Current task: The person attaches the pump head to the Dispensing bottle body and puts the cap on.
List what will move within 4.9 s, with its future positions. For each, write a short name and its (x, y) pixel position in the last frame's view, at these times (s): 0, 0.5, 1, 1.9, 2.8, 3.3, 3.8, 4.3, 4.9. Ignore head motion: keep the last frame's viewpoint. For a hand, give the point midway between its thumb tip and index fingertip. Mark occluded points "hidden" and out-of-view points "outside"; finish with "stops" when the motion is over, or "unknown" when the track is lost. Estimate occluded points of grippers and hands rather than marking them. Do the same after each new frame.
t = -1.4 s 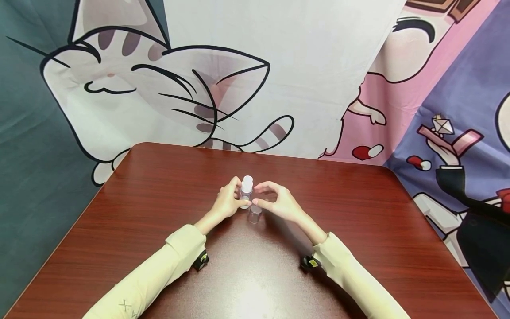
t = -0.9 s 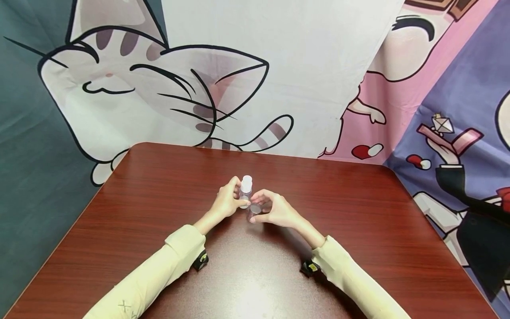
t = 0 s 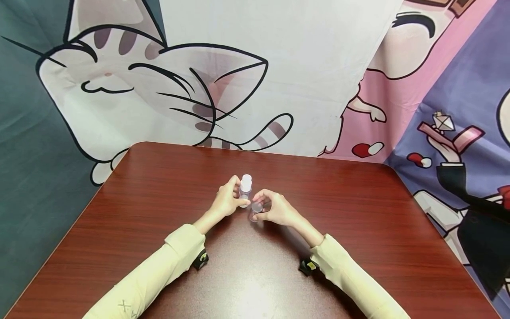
clear plastic cap: (256, 212) (259, 210) (262, 201) (260, 185) (259, 175) (255, 173) (251, 173) (247, 176) (246, 181)
right hand: (252, 211) (256, 210) (258, 201) (256, 182) (255, 172) (251, 170) (248, 171) (245, 175) (244, 180)

